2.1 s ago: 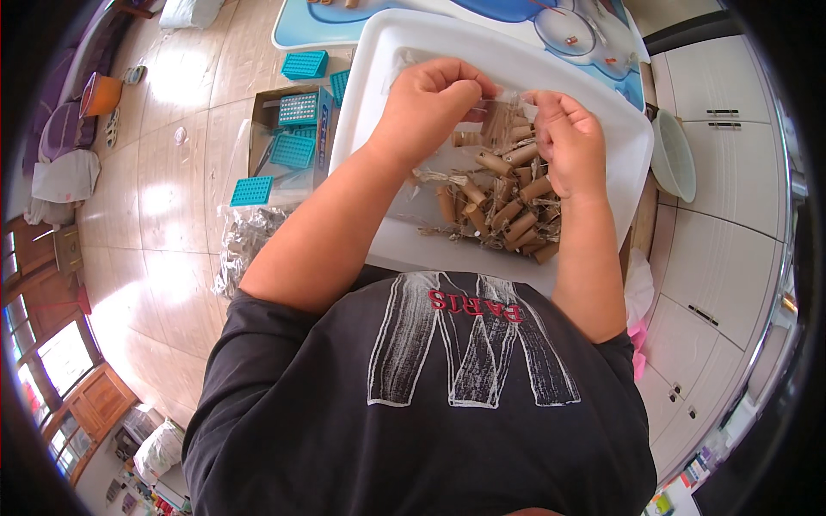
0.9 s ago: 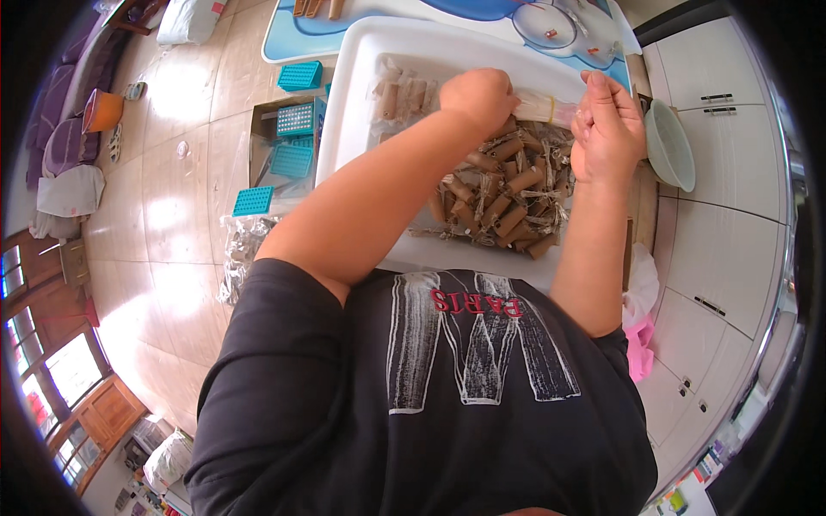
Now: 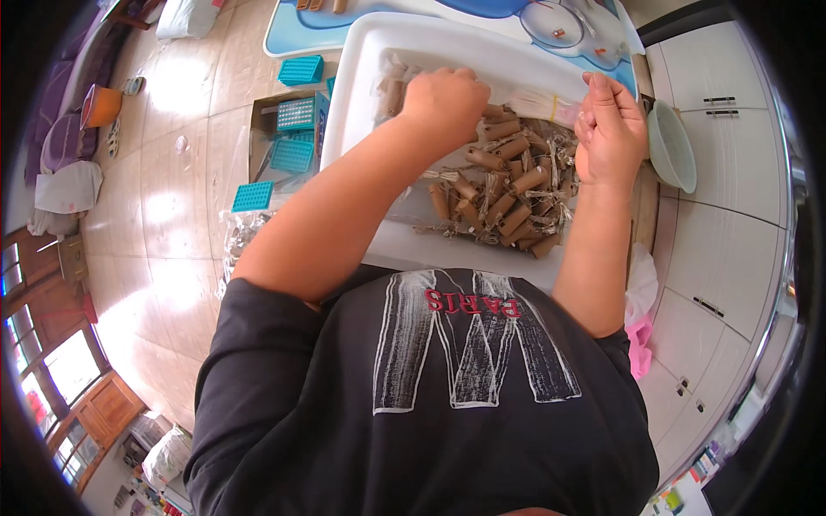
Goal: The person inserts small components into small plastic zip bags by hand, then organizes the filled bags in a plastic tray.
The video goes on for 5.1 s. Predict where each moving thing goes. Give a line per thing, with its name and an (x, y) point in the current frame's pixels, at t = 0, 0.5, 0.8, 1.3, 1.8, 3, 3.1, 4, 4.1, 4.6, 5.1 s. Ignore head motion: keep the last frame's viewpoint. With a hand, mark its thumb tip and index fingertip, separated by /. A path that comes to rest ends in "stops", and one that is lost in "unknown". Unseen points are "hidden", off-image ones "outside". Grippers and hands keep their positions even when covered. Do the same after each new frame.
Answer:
brown cardboard tube with tassel: hidden (489, 77) (495, 72) (495, 68) (529, 84) (569, 73) (568, 72) (520, 104) (520, 109) (509, 97) (507, 89)
small clear plastic bag: hidden hidden hidden hidden hidden (471, 96) (465, 94) (478, 106) (479, 110) (484, 116) (491, 116)
left hand: (469, 110)/(468, 103) (478, 94)/(477, 70) (483, 93)/(480, 64) (488, 85)/(484, 62) (501, 74)/(503, 70) (476, 76)/(467, 83) (469, 70)/(463, 79) (487, 113)/(484, 101) (489, 126)/(486, 109) (493, 98)/(497, 105) (495, 96)/(498, 101)
right hand: (598, 75)/(588, 78) (569, 75)/(548, 79) (561, 79)/(539, 86) (557, 85)/(554, 87) (539, 96)/(538, 77) (581, 90)/(586, 69) (580, 90)/(585, 68) (539, 108)/(535, 91) (540, 114)/(535, 93) (526, 104)/(521, 85) (539, 99)/(541, 89)

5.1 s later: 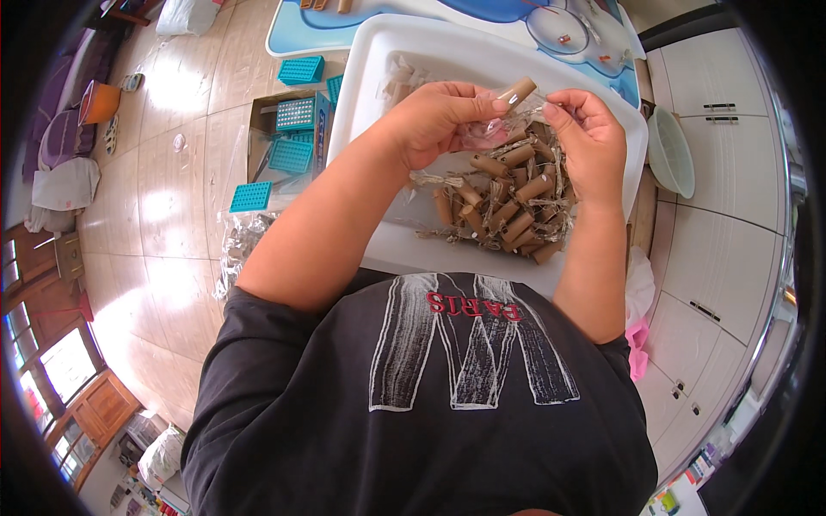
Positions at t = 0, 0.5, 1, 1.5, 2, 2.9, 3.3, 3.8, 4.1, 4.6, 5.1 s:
brown cardboard tube with tassel: (514, 95) (513, 104) (516, 107) (495, 121) (502, 116) (485, 117) (489, 120) (506, 132) (490, 114) (496, 123) (489, 120)
left hand: (502, 103)/(504, 106) (498, 107)/(503, 112) (499, 117)/(504, 117) (499, 100)/(505, 103) (497, 94)/(499, 96) (497, 88)/(499, 91) (493, 91)/(501, 90) (508, 114)/(512, 108) (485, 83)/(489, 83) (487, 85)/(489, 87) (477, 86)/(482, 88)
right hand: (546, 106)/(548, 96) (537, 110)/(533, 114) (544, 109)/(544, 110) (515, 116)/(512, 100) (531, 106)/(527, 99) (518, 113)/(513, 108) (538, 102)/(538, 91) (536, 94)/(534, 93) (595, 88)/(587, 92) (532, 95)/(526, 94) (537, 90)/(523, 92)

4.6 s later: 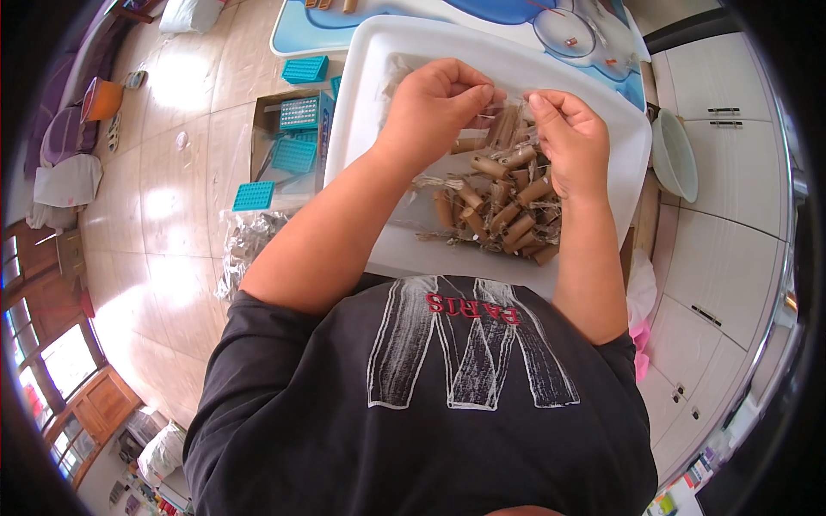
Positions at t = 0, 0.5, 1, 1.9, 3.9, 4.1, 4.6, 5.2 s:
brown cardboard tube with tassel: hidden hidden (505, 125) (517, 110) (529, 91) (504, 76) (517, 84) (529, 97)
left hand: (489, 87)/(491, 89) (479, 88)/(484, 90) (434, 65)/(435, 41) (508, 116)/(498, 104) (502, 74)/(513, 81) (480, 56)/(497, 63) (492, 71)/(501, 79) (506, 92)/(512, 85)
right hand: (534, 97)/(528, 96) (540, 92)/(525, 94) (583, 80)/(573, 80) (613, 90)/(601, 87) (547, 106)/(542, 94) (592, 103)/(582, 103) (545, 108)/(544, 108) (538, 105)/(539, 93)

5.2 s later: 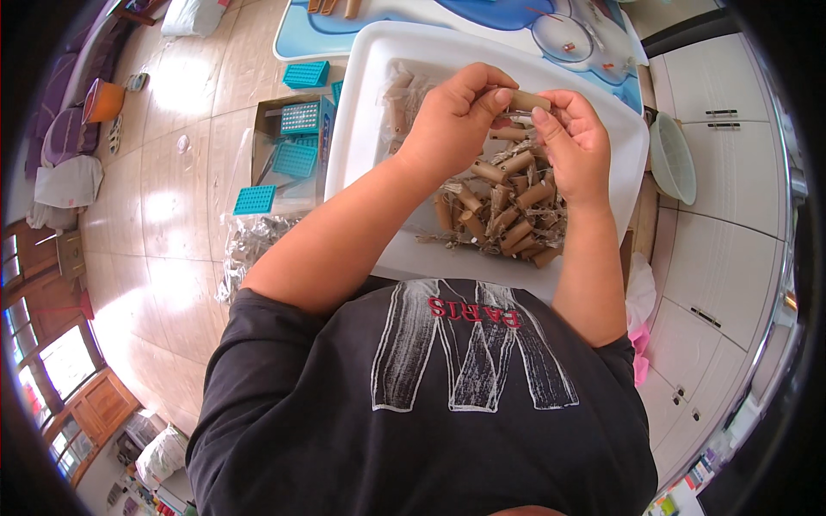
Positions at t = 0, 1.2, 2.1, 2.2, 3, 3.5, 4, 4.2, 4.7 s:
brown cardboard tube with tassel: (528, 101) (590, 78) (567, 84) (561, 86) (498, 113) (483, 125) (476, 124) (478, 125) (483, 121)
small clear plastic bag: hidden (529, 111) (475, 116) (479, 117) (483, 135) (486, 125) (485, 128) (485, 132) (491, 116)
left hand: (505, 96)/(511, 89) (523, 110)/(506, 104) (483, 91)/(477, 100) (486, 92)/(480, 101) (499, 107)/(500, 119) (487, 92)/(493, 102) (480, 93)/(479, 97) stops
right hand: (537, 109)/(538, 97) (609, 99)/(605, 91) (586, 99)/(587, 91) (579, 98)/(580, 91) (517, 119)/(514, 107) (507, 104)/(503, 102) (508, 101)/(506, 99) (507, 108)/(505, 110) (512, 101)/(506, 95)

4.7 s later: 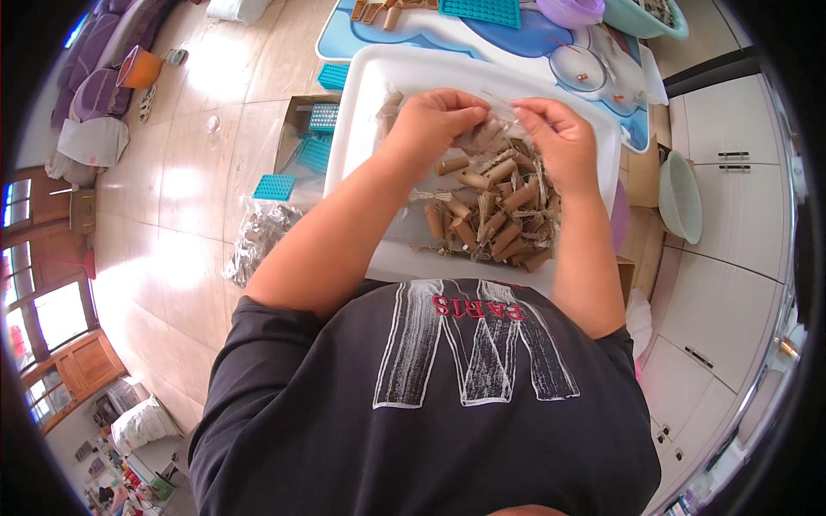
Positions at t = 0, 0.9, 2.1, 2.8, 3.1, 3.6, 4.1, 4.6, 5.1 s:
brown cardboard tube with tassel: (484, 134) (491, 141) (485, 150) (483, 130) (483, 134) (487, 135) (489, 136) (461, 119) (433, 103)
small clear plastic bag: (492, 130) (493, 137) (487, 146) (485, 127) (484, 131) (488, 132) (490, 135) (441, 95) (431, 104)
left hand: (480, 111)/(483, 111) (500, 120)/(509, 115) (498, 127)/(505, 120) (481, 106)/(489, 101) (483, 107)/(486, 105) (482, 105)/(483, 106) (471, 102)/(483, 105) (445, 91)/(446, 81) (482, 163)/(478, 161)
right hand: (511, 118)/(507, 113) (612, 102)/(602, 100) (514, 119)/(526, 112) (578, 105)/(574, 105) (513, 113)/(509, 116) (518, 112)/(514, 115) (522, 115)/(516, 115) (535, 107)/(531, 112) (522, 121)/(521, 123)

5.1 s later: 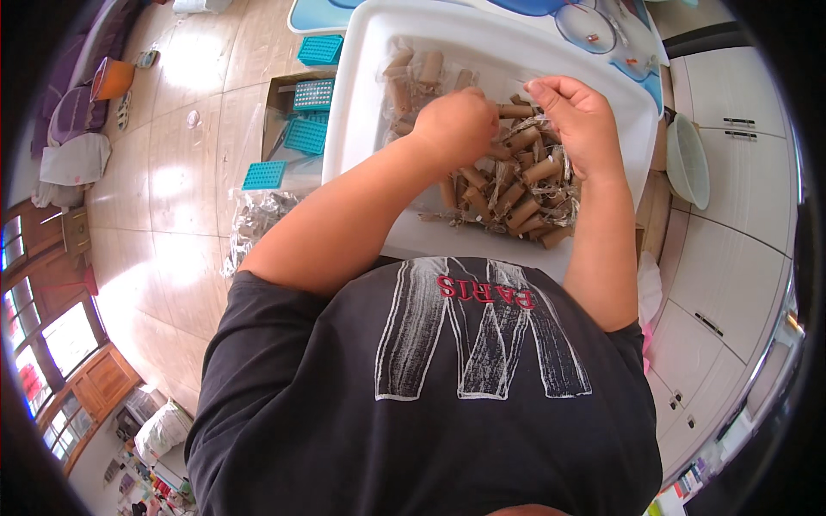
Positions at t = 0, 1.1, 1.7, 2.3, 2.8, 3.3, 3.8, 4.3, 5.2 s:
left hand: (489, 130)/(485, 128) (491, 101)/(485, 99) (473, 119)/(487, 116) (485, 123)/(481, 120) (491, 112)/(481, 106) (484, 116)/(474, 110) (504, 80)/(510, 96) (509, 125)/(498, 114) (511, 88)/(507, 88)
right hand: (536, 84)/(532, 86) (521, 87)/(523, 99) (522, 82)/(521, 91) (522, 83)/(522, 90) (523, 83)/(521, 90) (525, 84)/(524, 92) (529, 76)/(525, 81) (619, 70)/(604, 62) (560, 76)/(559, 76)

